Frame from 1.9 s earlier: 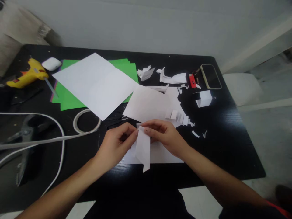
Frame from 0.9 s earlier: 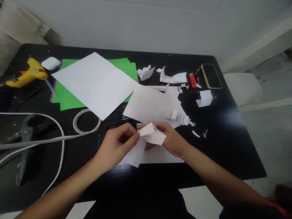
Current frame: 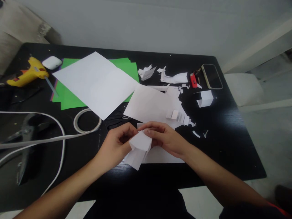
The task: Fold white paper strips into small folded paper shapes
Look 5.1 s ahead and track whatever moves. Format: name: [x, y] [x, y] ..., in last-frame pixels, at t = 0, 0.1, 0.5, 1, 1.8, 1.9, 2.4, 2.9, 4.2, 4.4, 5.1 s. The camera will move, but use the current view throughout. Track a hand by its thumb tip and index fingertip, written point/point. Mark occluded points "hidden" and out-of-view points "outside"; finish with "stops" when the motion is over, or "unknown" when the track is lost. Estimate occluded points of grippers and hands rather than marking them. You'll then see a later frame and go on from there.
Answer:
folded white paper strip: [140, 147] [140, 147] [141, 148] [141, 147] [144, 146] [145, 146] [141, 149] [141, 140] [144, 139] [147, 139] [143, 138]
left hand: [140, 138]/[136, 140] [138, 138]/[136, 137] [140, 140]/[137, 140] [134, 136]/[136, 140] [141, 138]/[138, 144] [141, 139]/[139, 144] [139, 139]/[136, 140] [137, 133]/[132, 129] [137, 137]/[139, 130] [138, 138]/[142, 128] [138, 134]/[140, 134]
right hand: [143, 131]/[139, 130] [143, 130]/[139, 129] [142, 132]/[137, 131] [142, 132]/[138, 132] [142, 133]/[139, 136] [142, 134]/[139, 136] [142, 134]/[140, 134] [141, 141]/[136, 130] [142, 136]/[141, 127] [143, 134]/[142, 126] [141, 139]/[143, 129]

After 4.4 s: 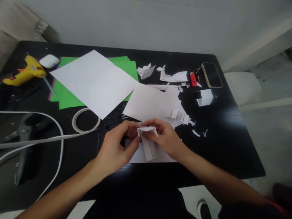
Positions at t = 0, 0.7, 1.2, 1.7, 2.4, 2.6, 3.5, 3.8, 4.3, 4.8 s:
folded white paper strip: [146, 139] [142, 137] [142, 139] [143, 140] [138, 138] [138, 139] [132, 147] [135, 148] [134, 149] [136, 143]
left hand: [138, 137]/[141, 128] [137, 134]/[139, 134] [137, 135]/[138, 133] [136, 136]/[138, 135] [138, 129]/[134, 141] [138, 130]/[134, 139] [136, 133]/[138, 132] [135, 132]/[138, 133] [135, 132]/[137, 134] [132, 127]/[138, 129]
right hand: [142, 133]/[141, 126] [140, 138]/[142, 129] [139, 138]/[143, 127] [139, 140]/[144, 128] [140, 139]/[139, 128] [140, 138]/[139, 127] [141, 137]/[142, 129] [141, 134]/[140, 132] [140, 136]/[140, 132] [142, 131]/[142, 129]

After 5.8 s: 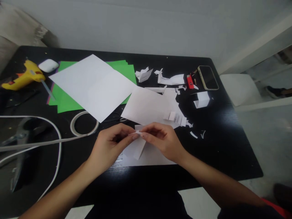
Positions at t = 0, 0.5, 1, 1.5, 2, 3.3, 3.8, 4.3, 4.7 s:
folded white paper strip: [137, 144] [136, 144] [138, 145] [135, 145] [136, 142] [150, 134] [133, 149] [132, 151] [131, 152]
left hand: [138, 134]/[136, 135] [137, 135]/[134, 133] [138, 134]/[133, 139] [138, 134]/[135, 137] [138, 135]/[134, 139] [131, 129]/[134, 134] [139, 142]/[136, 138] [137, 140]/[139, 137] [138, 142]/[140, 140]
right hand: [139, 138]/[140, 133] [139, 137]/[138, 132] [141, 133]/[141, 131] [139, 137]/[137, 129] [140, 136]/[141, 132] [148, 125]/[143, 124] [138, 134]/[137, 131] [138, 138]/[139, 133] [138, 137]/[137, 134]

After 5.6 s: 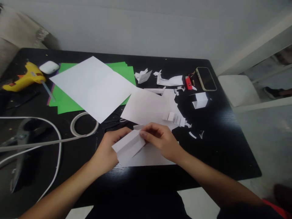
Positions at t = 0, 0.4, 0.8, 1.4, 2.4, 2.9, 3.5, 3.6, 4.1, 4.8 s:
folded white paper strip: [130, 145] [137, 132] [136, 134] [134, 132] [135, 134] [136, 133] [137, 135] [137, 133] [136, 143] [140, 143]
left hand: [138, 143]/[139, 141] [130, 138]/[134, 131] [131, 142]/[134, 134] [136, 134]/[134, 134] [134, 132]/[133, 134] [134, 132]/[133, 131] [130, 128]/[134, 126] [130, 128]/[133, 126] [137, 136]/[137, 131] [138, 135]/[137, 137]
right hand: [139, 133]/[140, 135] [145, 124]/[144, 129] [145, 123]/[144, 130] [140, 132]/[142, 128] [140, 135]/[142, 136] [144, 131]/[143, 129] [146, 129]/[142, 126] [146, 128]/[143, 125] [140, 136]/[137, 132] [138, 140]/[140, 134]

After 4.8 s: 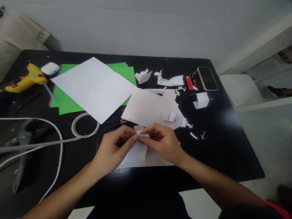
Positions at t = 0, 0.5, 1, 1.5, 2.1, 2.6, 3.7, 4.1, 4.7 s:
left hand: [138, 136]/[137, 138] [135, 133]/[134, 136] [136, 137]/[137, 139] [137, 136]/[137, 134] [136, 135]/[137, 133] [135, 132]/[136, 134] [135, 132]/[136, 132] [135, 132]/[137, 133] [136, 134]/[138, 136]
right hand: [138, 141]/[140, 135] [140, 136]/[144, 132] [140, 138]/[142, 134] [142, 136]/[144, 133] [140, 138]/[139, 132] [140, 136]/[139, 132] stops

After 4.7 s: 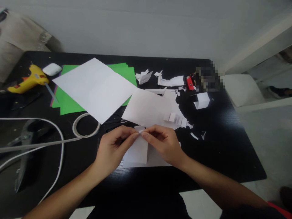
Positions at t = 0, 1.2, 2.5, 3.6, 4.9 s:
right hand: [141, 135]/[140, 135] [138, 139]/[143, 143] [141, 136]/[141, 141] stops

